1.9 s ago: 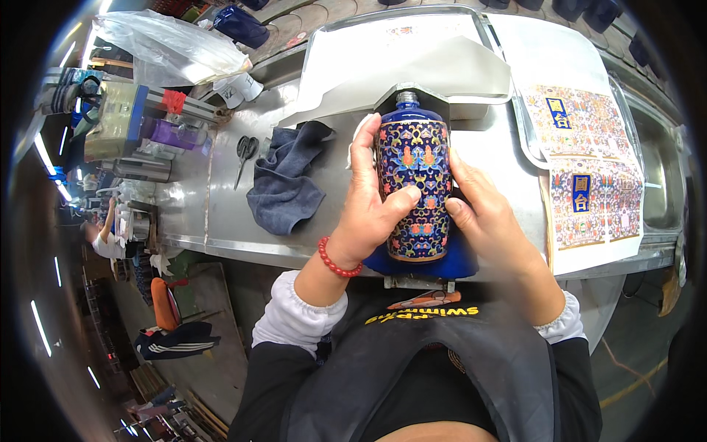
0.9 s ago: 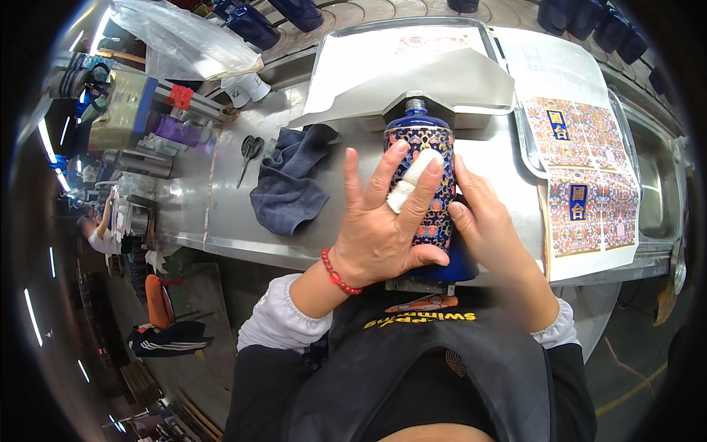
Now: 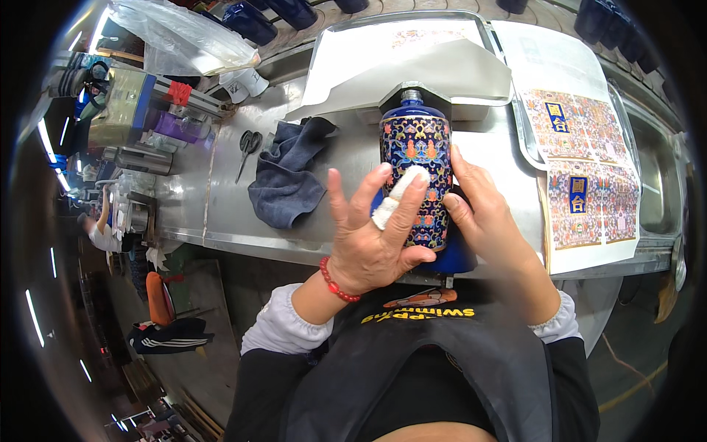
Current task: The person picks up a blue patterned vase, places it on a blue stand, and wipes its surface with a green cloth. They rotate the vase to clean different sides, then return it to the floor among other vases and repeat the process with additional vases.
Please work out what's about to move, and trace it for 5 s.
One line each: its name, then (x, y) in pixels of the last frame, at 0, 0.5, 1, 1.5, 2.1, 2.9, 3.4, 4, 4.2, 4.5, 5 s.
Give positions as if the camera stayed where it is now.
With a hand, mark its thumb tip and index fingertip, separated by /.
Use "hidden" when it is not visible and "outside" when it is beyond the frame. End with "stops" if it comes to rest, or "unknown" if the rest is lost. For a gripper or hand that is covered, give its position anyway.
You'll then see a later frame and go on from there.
blue patterned vase: (415, 175) (416, 173) (416, 175) (416, 174) (416, 173) (415, 178) (415, 178) (415, 174) (412, 182) (399, 196) (399, 211)
flat green wiping pad: hidden hidden hidden hidden hidden (424, 203) (481, 207) hidden hidden hidden hidden
left hand: (437, 259)/(419, 184) (436, 260)/(403, 176) (466, 264)/(431, 171) (452, 262)/(420, 171) (449, 267)/(422, 183) (395, 267)/(375, 202) (412, 297)/(417, 245) (411, 86)/(422, 101) (398, 96)/(407, 107) (347, 123)/(375, 125) (335, 135)/(363, 136)
right hand: (446, 199)/(452, 148) (446, 203)/(452, 149) (446, 201)/(452, 148) (445, 200)/(451, 150) (445, 200)/(452, 150) (439, 189)/(428, 173) (479, 221)/(482, 204) (435, 242)/(453, 185) (442, 247)/(458, 193) (457, 240)/(456, 202) (457, 249)/(453, 231)

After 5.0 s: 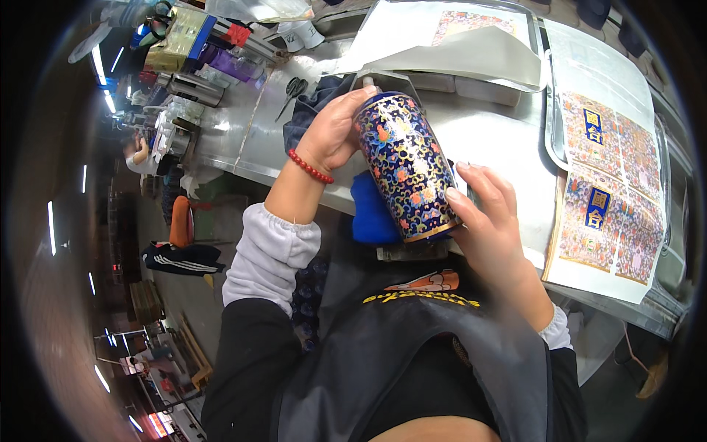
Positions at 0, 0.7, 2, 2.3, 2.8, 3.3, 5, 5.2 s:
blue patterned vase: (405, 165) (362, 182) (351, 176) (347, 182) (326, 190) (236, 239) (310, 353) (310, 353)
left hand: (363, 87)/(389, 93) (298, 118)/(313, 115) (284, 138)/(300, 133) (290, 147)/(302, 139) (268, 169)/(263, 161) (155, 259)/(158, 258) (308, 354)/(306, 358) (307, 355)/(305, 359)
right hand: (455, 218)/(447, 191) (390, 238)/(414, 167) (389, 223)/(393, 191) (394, 226)/(395, 194) (398, 244)/(402, 191) (422, 237)/(383, 224) (295, 228)/(294, 216) (296, 229)/(294, 220)

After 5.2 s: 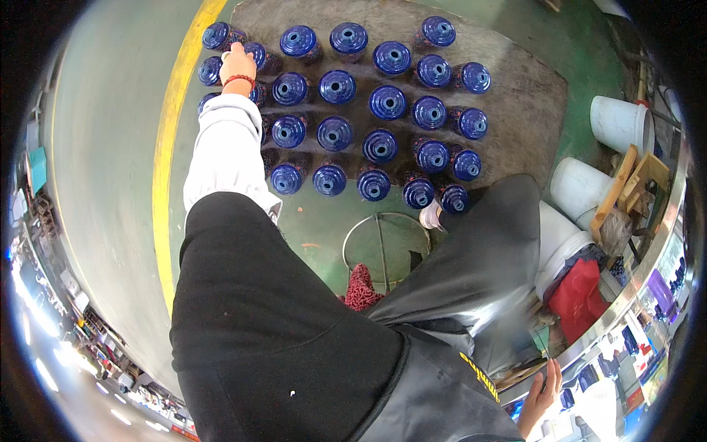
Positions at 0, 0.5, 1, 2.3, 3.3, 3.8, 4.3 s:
blue patterned vase: (256, 59) (222, 68) (509, 351) (517, 378) (501, 388) (500, 393) (562, 430)
flat green wiping pad: hidden hidden hidden hidden (489, 387) (488, 399) (502, 439)
left hand: (250, 52)/(238, 48) (197, 80)/(185, 60) (448, 427)/(482, 411) (485, 423)/(515, 396) (532, 416)/(531, 388) (526, 407)/(523, 376) (605, 428)/(603, 413)
right hand: (541, 377)/(551, 362) (526, 297)/(531, 272) (494, 346)/(504, 331) (498, 377)/(516, 367) (502, 389)/(497, 359) (497, 403)/(499, 374) (508, 441)/(519, 422)

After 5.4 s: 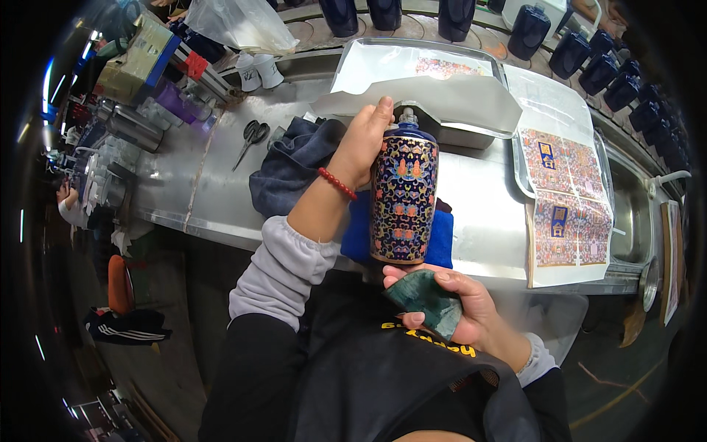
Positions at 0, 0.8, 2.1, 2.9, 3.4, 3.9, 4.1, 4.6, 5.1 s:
flat green wiping pad: (426, 302) (426, 303) (446, 169) (444, 164) (444, 163) (444, 161) (444, 160) (444, 164) (445, 167)
left hand: (386, 94)/(395, 118) (381, 101)/(394, 123) (404, 148)/(397, 128) (410, 151)/(391, 129) (405, 140)/(397, 128) (402, 146)/(390, 127) (403, 148)/(388, 126) (408, 158)/(388, 125) (404, 161)/(382, 125)
right hand: (440, 274)/(398, 268) (439, 276)/(399, 269) (428, 152)/(419, 148) (423, 150)/(418, 148) (420, 146)/(417, 149) (423, 155)/(418, 149) (421, 160)/(417, 145) (418, 164)/(418, 143) (425, 166)/(429, 139)

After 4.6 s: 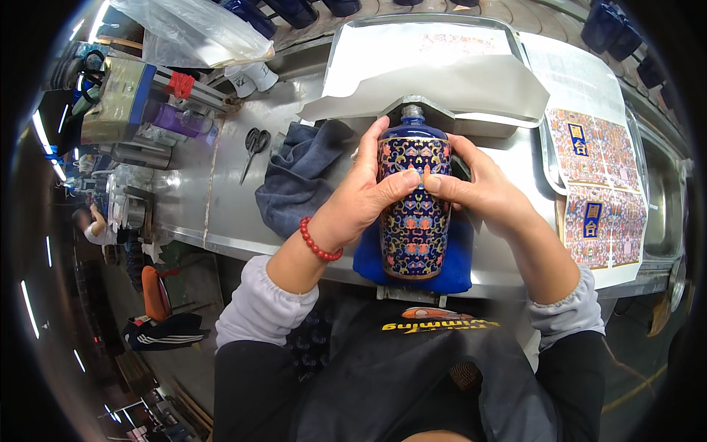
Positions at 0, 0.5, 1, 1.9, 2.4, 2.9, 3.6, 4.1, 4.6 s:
flat green wiping pad: (460, 169) (461, 171) (474, 197) (475, 199) (471, 199) (473, 204) (463, 198) stops
left hand: (413, 172)/(391, 125) (409, 176)/(385, 125) (400, 177)/(383, 128) (405, 212)/(374, 138) (419, 282)/(423, 195) (398, 246)/(390, 184) (402, 186)/(380, 136) (409, 202)/(372, 135) (412, 243)/(368, 155)
right hand: (426, 178)/(428, 141) (435, 177)/(441, 134) (476, 187)/(459, 157) (477, 186)/(461, 159) (477, 188)/(463, 167) (480, 195)/(467, 172) (438, 206)/(455, 149) (432, 211)/(449, 141) (438, 219)/(456, 140)

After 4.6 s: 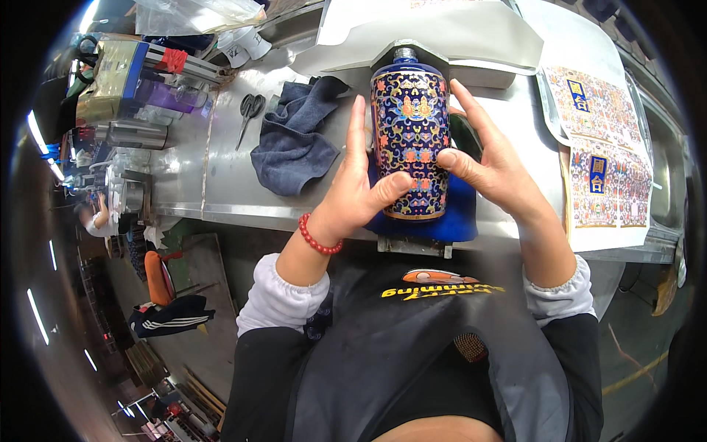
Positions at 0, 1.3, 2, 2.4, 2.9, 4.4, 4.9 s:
blue patterned vase: (411, 139) (411, 138) (407, 136) (408, 138) (407, 138) (409, 154) (375, 186)
flat green wiping pad: (464, 138) (451, 92) (453, 92) (453, 94) hidden (467, 192) hidden
left hand: (412, 180)/(362, 102) (405, 90)/(397, 70) (400, 89)/(398, 69) (405, 93)/(395, 67) (395, 81)/(398, 69) (377, 62)/(400, 73) unknown
right hand: (438, 159)/(452, 84) (419, 103)/(427, 75) (423, 97)/(424, 75) (421, 102)/(422, 74) (422, 94)/(420, 72) (444, 217)/(462, 152) (460, 193)/(409, 158)

